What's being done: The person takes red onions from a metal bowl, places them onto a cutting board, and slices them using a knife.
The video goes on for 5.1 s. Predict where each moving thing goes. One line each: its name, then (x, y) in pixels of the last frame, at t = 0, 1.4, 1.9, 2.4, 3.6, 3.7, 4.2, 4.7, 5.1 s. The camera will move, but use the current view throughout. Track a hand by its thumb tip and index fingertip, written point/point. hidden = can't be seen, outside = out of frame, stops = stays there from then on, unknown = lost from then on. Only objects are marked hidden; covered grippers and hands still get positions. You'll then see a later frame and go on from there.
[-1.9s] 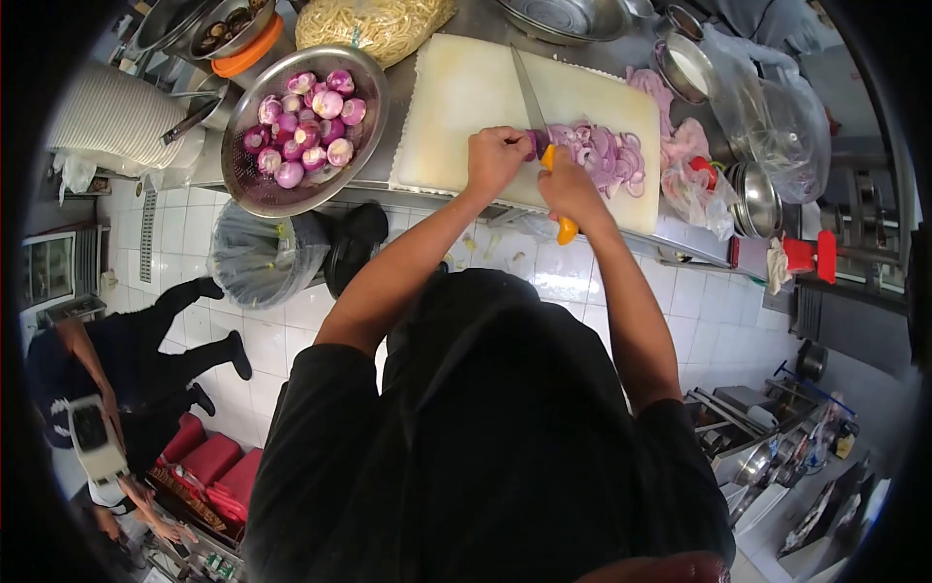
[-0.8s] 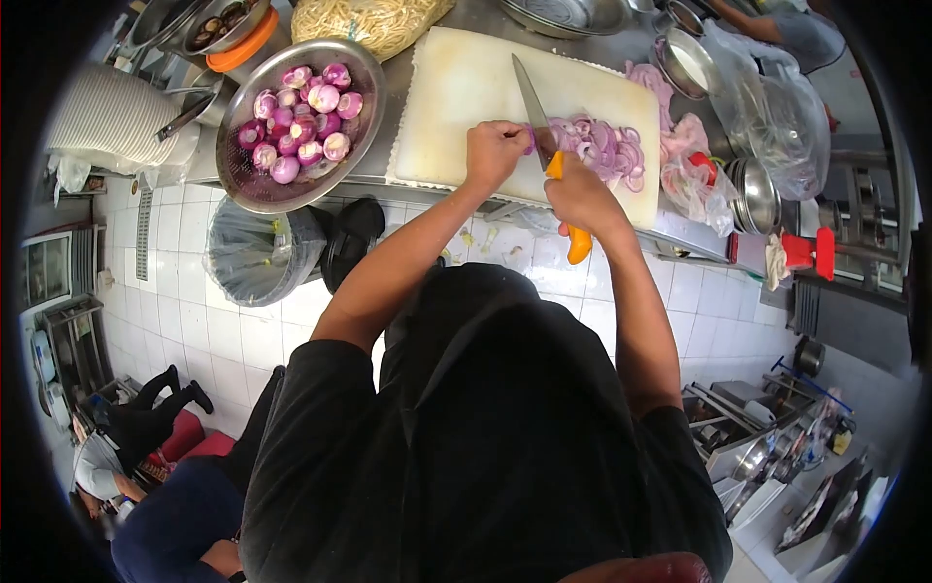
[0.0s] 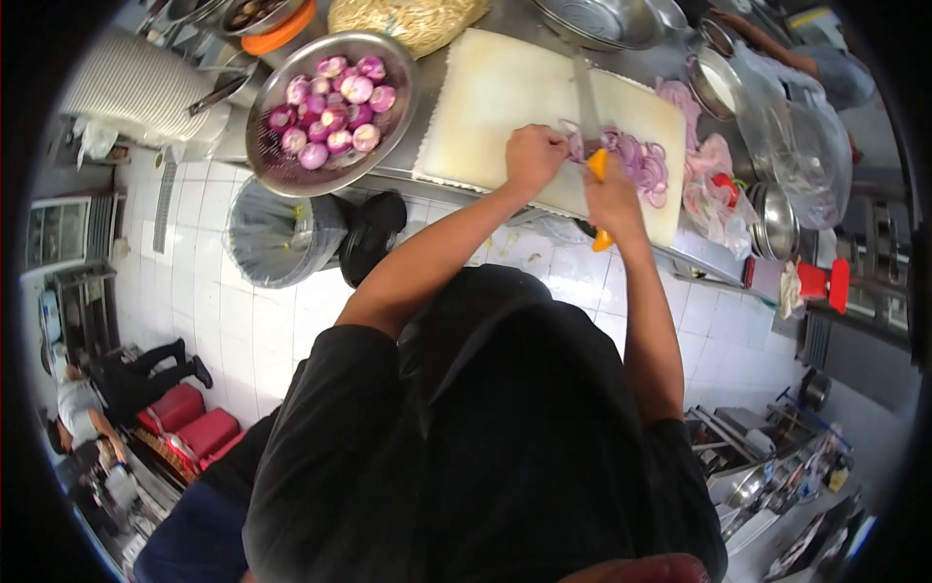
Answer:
knife with orange handle: (594, 146) (578, 162) (576, 162) (579, 163) (550, 149) (548, 148) (532, 138) (546, 142) (600, 187)
dark red peeled onion: hidden hidden hidden (361, 65) (515, 129) (514, 127) (515, 128) (480, 108) (466, 105)
left hand: (565, 145)/(560, 142) (362, 110)/(350, 78) (382, 97)/(364, 68) (383, 82)/(374, 54) (523, 135)/(521, 119) (523, 134)/(521, 119) (519, 132)/(517, 118) (488, 124)/(487, 98) (541, 145)/(552, 137)
right hand: (590, 174)/(594, 168) (571, 191)/(582, 183) (568, 198)/(579, 187) (575, 198)/(583, 186) (553, 187)/(567, 175) (552, 188)/(567, 176) (535, 176)/(548, 169) (544, 171)/(555, 172) (591, 220)/(590, 219)

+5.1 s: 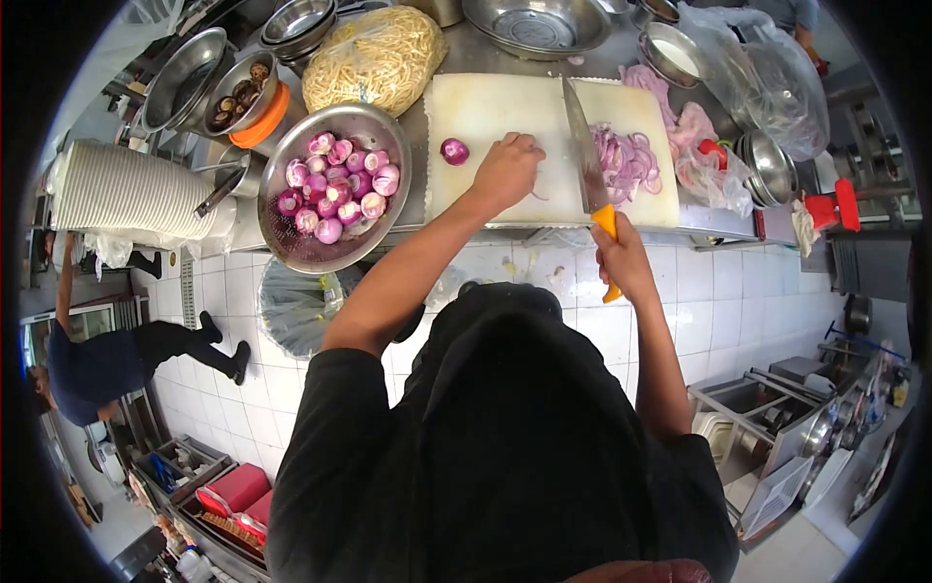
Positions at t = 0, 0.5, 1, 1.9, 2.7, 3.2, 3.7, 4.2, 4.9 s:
knife with orange handle: (596, 192) (554, 223) (594, 198) (557, 163) (557, 157) (557, 160) (554, 159) (558, 168) (554, 160)
dark red onion half: (526, 153) (508, 174) (536, 166) (542, 162) (538, 162) (536, 163) stops
left hand: (532, 169)/(540, 159) (507, 184)/(508, 164) (539, 174)/(539, 161) (536, 167)/(537, 157) (534, 166)/(535, 158) (535, 168)/(537, 162) (534, 165)/(535, 158) (528, 162)/(531, 166) (533, 163)/(535, 165)
right hand: (596, 226)/(596, 224) (562, 262)/(570, 250) (595, 228)/(605, 218) (560, 188)/(571, 180) (562, 181)/(573, 172) (561, 185)/(572, 179) (560, 187)/(572, 172) (566, 198)/(572, 190) (561, 187)/(569, 177)

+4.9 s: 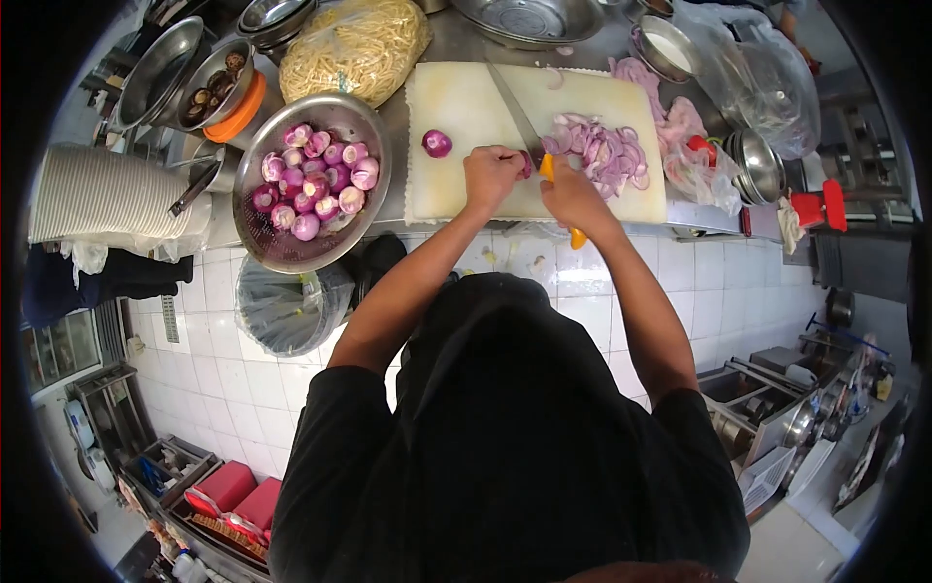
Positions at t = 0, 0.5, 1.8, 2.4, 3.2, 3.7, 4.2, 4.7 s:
knife with orange handle: (540, 153) (537, 156) (543, 167) (532, 158) (559, 170) (551, 168) (538, 157) (532, 158)
dark red peeled onion: (437, 143) (437, 143) (437, 143) (437, 143) (459, 145) (523, 162) stops
left hand: (518, 156)/(520, 158) (520, 156)/(520, 160) (519, 157)/(521, 160) (520, 157)/(522, 161) (463, 153)/(464, 133) (520, 163)/(519, 155) stops
right hand: (547, 181)/(555, 171) (544, 186)/(553, 177) (549, 194)/(558, 189) (534, 190)/(544, 178) (561, 196)/(569, 193) (553, 193)/(560, 188) (543, 186)/(551, 177) (541, 189)/(550, 182)

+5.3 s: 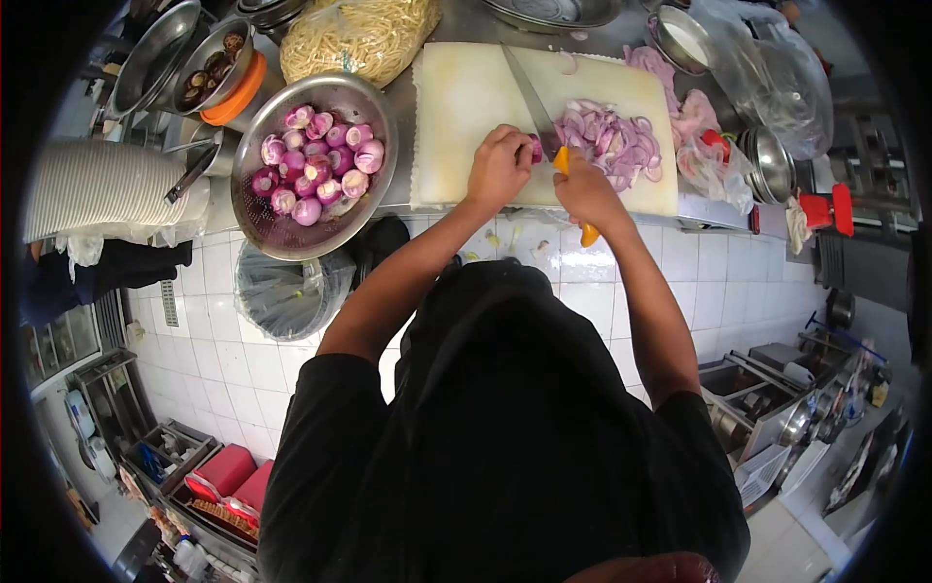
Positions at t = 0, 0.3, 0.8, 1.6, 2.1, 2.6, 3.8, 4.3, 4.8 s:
right hand: (560, 175)/(569, 164) (562, 182)/(568, 169) (563, 173)/(574, 157) (569, 187)/(576, 179) (554, 178)/(561, 162) (559, 187)/(566, 171) (557, 177)/(564, 167) (560, 190)/(567, 178) (572, 190)/(575, 176)

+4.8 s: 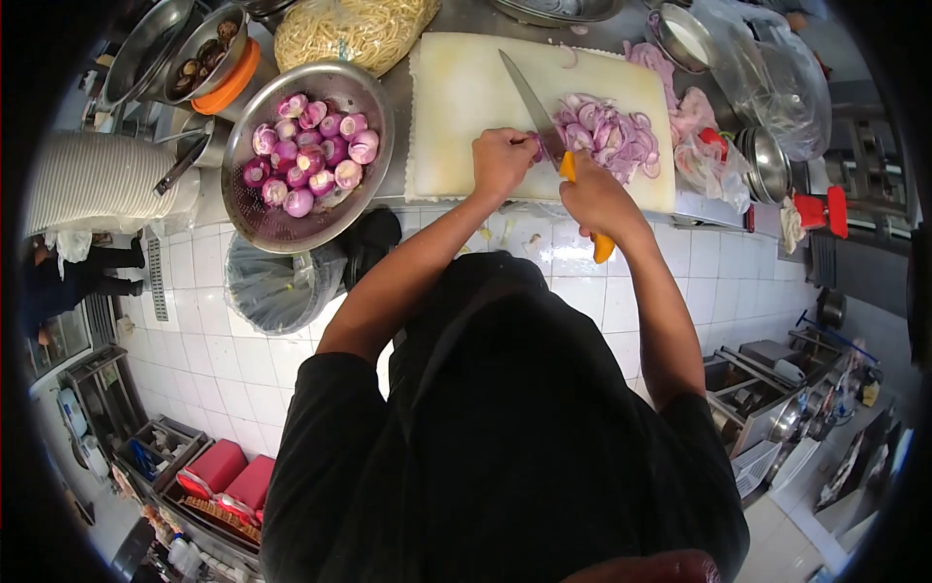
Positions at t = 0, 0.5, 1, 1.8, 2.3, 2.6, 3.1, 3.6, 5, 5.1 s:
knife with orange handle: (562, 153) (547, 144) (561, 163) (560, 139) (581, 140) (562, 146) (564, 145) (563, 145) (528, 143) (527, 142)
pale purple peeled onion: hidden hidden hidden hidden hidden (268, 202) (281, 189) (514, 132) stops
left hand: (532, 140)/(530, 145) (532, 139)/(533, 143) (532, 140)/(531, 144) (535, 155)/(530, 148) (347, 172)/(328, 146) (298, 212)/(281, 184) (308, 198)/(282, 176) (521, 151)/(532, 127) (512, 140)/(505, 125) (517, 143)/(510, 123)
right hand: (571, 184)/(574, 170) (554, 181)/(561, 171) (569, 196)/(576, 190) (566, 169)/(574, 162) (581, 168)/(586, 162) (562, 173)/(571, 168) (565, 172)/(573, 156) (565, 176)/(576, 167) (533, 176)/(542, 164) (534, 175)/(544, 163)

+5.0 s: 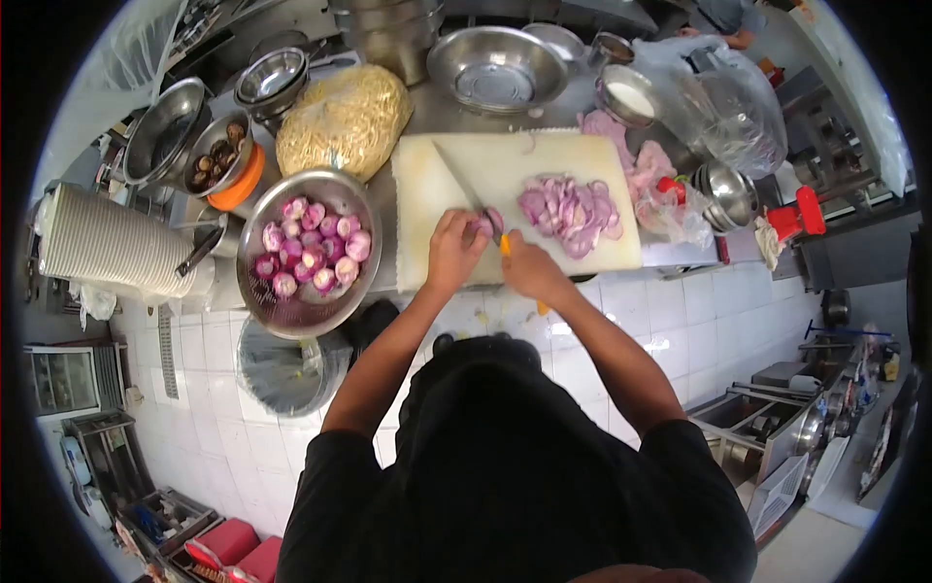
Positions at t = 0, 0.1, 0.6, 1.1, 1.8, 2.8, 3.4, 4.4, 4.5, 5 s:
knife with orange handle: (498, 229) (497, 228) (527, 227) (551, 232) (530, 232) (514, 221) (511, 220) (530, 218) (531, 219) (522, 237)
pale purple peeled onion: (485, 223) (483, 226) (433, 211) stops
left hand: (483, 228)/(475, 216) (487, 231)/(479, 214) (441, 216)/(438, 193) (509, 216)/(505, 197) (505, 232)/(504, 225) (500, 230)/(501, 222) (497, 229)/(499, 223) (506, 223)/(505, 218) (505, 227)/(501, 220) (501, 224)/(501, 228)
right hand: (506, 258)/(514, 246) (506, 257)/(515, 244) (530, 252)/(537, 243) (553, 262)/(559, 256) (532, 256)/(544, 250) (523, 251)/(531, 240) (517, 253)/(526, 240) (540, 240)/(546, 221) (541, 242)/(546, 223) (528, 267)/(535, 257)

